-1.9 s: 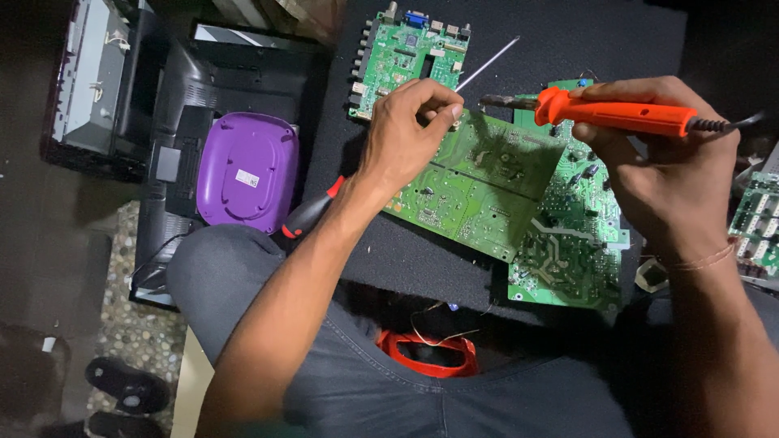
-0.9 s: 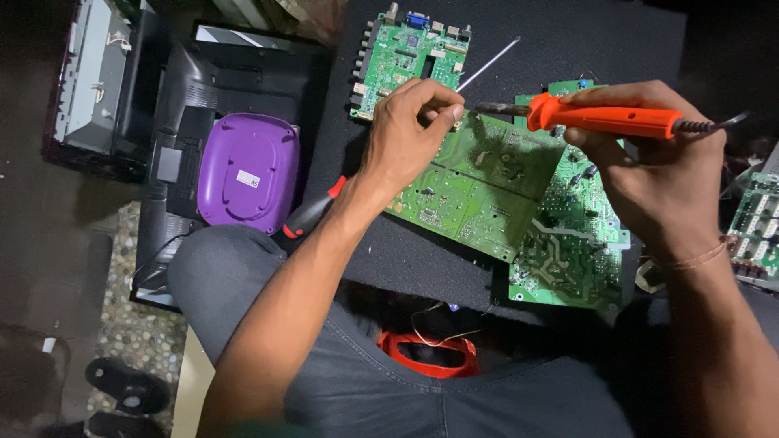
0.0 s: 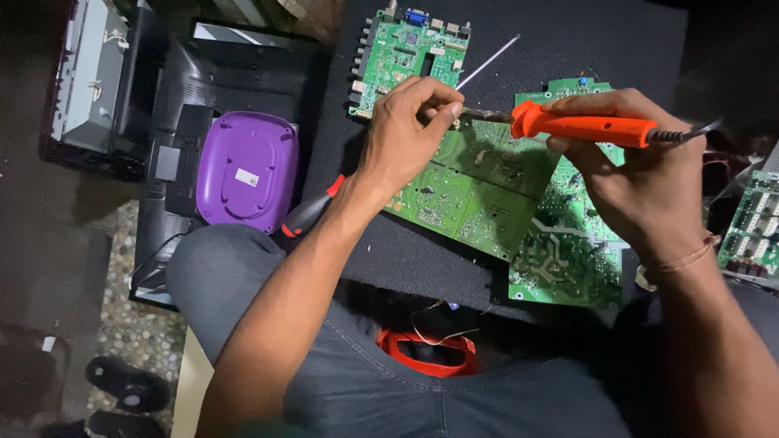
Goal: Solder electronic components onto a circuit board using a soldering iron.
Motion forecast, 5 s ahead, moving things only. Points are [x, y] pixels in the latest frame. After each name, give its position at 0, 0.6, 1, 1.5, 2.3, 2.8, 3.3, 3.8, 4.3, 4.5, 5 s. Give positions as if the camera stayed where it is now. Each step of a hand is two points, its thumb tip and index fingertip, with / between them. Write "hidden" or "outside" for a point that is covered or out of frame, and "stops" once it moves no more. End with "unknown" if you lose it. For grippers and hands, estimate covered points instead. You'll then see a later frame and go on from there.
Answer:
orange soldering iron: [562, 124] [565, 122] [599, 108] [624, 96] [629, 93] [677, 71] [774, 15] [777, 20] [778, 20] [774, 25] [766, 29]
left hand: [454, 106]/[459, 105] [454, 106]/[457, 104] [454, 107]/[458, 104] [457, 109]/[457, 105] [456, 101]/[458, 96] [415, 68]/[418, 61] [387, 71]/[400, 66] [434, 142]/[422, 158] [453, 317]/[460, 269] [469, 328]/[464, 250] [471, 315]/[494, 269]
right hand: [553, 131]/[555, 115] [555, 131]/[557, 113] [584, 118]/[601, 97] [602, 108]/[633, 85] [613, 103]/[639, 85] [658, 86]/[696, 51] outside/[756, 36] outside/[776, 20] outside outside outside/[769, 30]

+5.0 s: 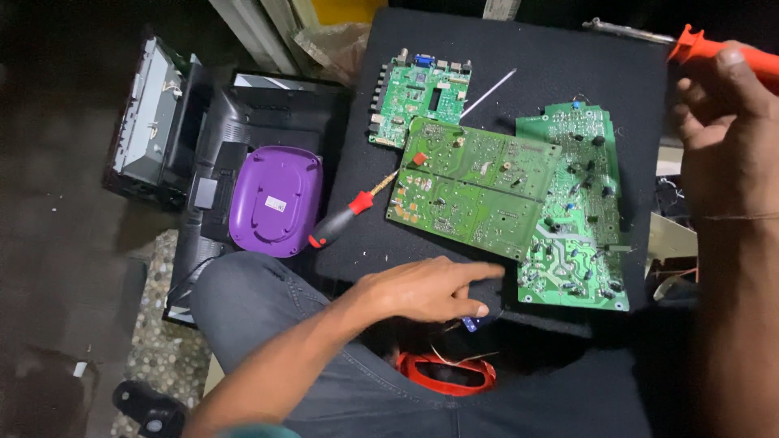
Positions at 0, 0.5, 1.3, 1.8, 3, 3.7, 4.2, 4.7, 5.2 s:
orange soldering iron: [716, 51] [693, 54] [691, 111] [766, 179] [718, 89] [706, 50] [712, 47] [685, 59] [676, 68]
olive-green rectangular circuit board: [472, 186] [472, 186] [469, 178] [481, 170] [407, 181] [511, 208] [512, 218] [506, 226] [501, 225]
left hand: [480, 311]/[501, 272] [382, 154]/[380, 142] [401, 156]/[398, 167] [425, 139]/[410, 145] [348, 172]/[355, 162] [455, 179]/[467, 175] [456, 188]/[466, 185] [446, 201]/[425, 189] [370, 133]/[375, 128]
right hand: [726, 53]/[720, 52] [701, 60]/[694, 63] [702, 117]/[709, 106] [774, 240]/[741, 228] [738, 121]/[713, 133] [731, 51]/[716, 54] [729, 45]/[710, 45] [709, 61]/[695, 64] [695, 85]/[684, 87]

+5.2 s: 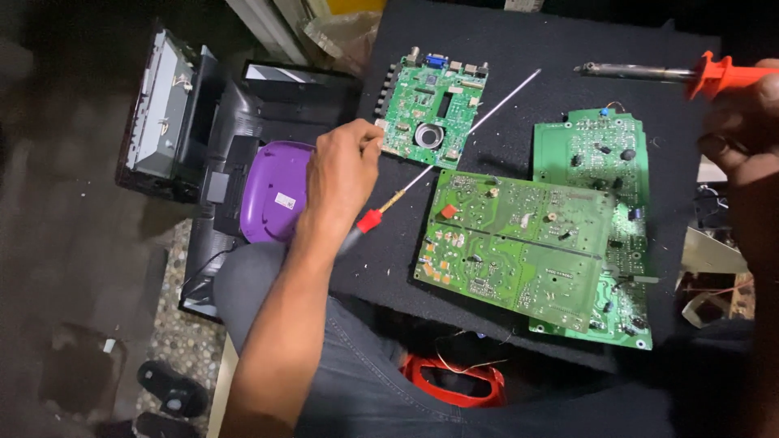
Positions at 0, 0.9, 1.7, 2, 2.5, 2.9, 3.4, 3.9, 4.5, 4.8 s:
orange soldering iron: [734, 77] [726, 84] [715, 93] [712, 92] [717, 91] [737, 89] [738, 87] [756, 80] outside hidden
left hand: [374, 143]/[381, 137] [406, 160]/[402, 151] [447, 149]/[446, 146] [468, 151]/[452, 149] [462, 148]/[452, 151] [461, 148]/[452, 152] [465, 150]/[453, 154] [464, 153]/[450, 160] [535, 163]/[537, 170] [619, 143]/[630, 143]
right hand: [756, 99]/[741, 99] [720, 133]/[704, 122] [746, 99]/[736, 84] [741, 93]/[732, 81] [744, 97]/[741, 82] [766, 93]/[754, 83] [768, 94]/[763, 76] [777, 82]/[778, 67] outside outside

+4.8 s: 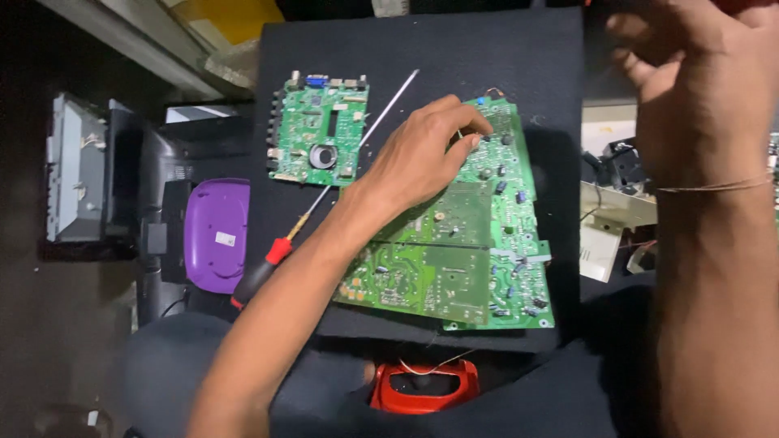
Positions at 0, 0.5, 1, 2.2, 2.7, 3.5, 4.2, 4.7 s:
orange soldering iron: hidden hidden hidden hidden [589, 98] [517, 137] [476, 172] [450, 175]
left hand: [474, 136]/[486, 133] [493, 143]/[513, 129] [500, 151]/[501, 149] [400, 161]/[403, 166] [319, 268]/[324, 270] [352, 228]/[352, 213] [359, 216]/[360, 209] [358, 208]/[360, 203]
right hand: outside outside outside/[668, 1] [654, 26]/[654, 27] [644, 95]/[641, 76] [516, 131]/[518, 116] [474, 168]/[484, 153] [437, 171]/[458, 164]

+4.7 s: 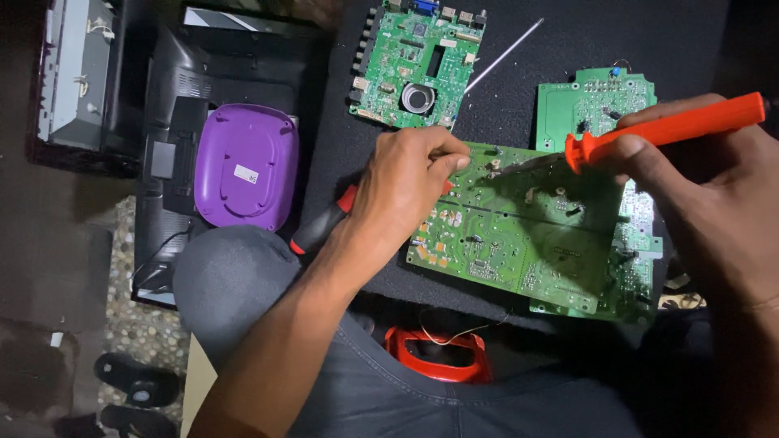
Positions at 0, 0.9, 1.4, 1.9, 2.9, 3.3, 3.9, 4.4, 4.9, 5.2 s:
orange soldering iron: [621, 142] [602, 150] [598, 158] [598, 162] [597, 161] [607, 156] [599, 159] stops
left hand: [464, 163]/[466, 157] [463, 158]/[463, 154] [456, 161]/[466, 150] [460, 160]/[467, 150] [465, 166]/[469, 165] [468, 168]/[473, 166] stops
right hand: [613, 135]/[626, 132] [595, 143]/[610, 136] [585, 158]/[609, 145] [587, 161]/[604, 149] [585, 161]/[606, 145] [596, 154]/[618, 141] [585, 158]/[611, 145] [586, 153]/[609, 143] [585, 154]/[608, 144] [580, 159]/[606, 144]

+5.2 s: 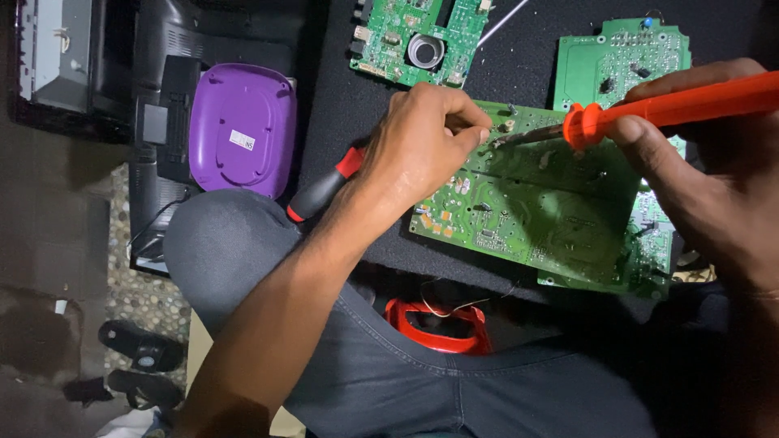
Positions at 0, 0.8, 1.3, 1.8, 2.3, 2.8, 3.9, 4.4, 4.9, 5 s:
right hand: [611, 115]/[643, 97] [604, 132]/[639, 105] [608, 126]/[640, 106] [601, 135]/[630, 112] [598, 135]/[631, 110] [594, 140]/[632, 111] [600, 136]/[637, 106] [599, 139]/[632, 107] [602, 130]/[629, 119] [601, 127]/[630, 111]

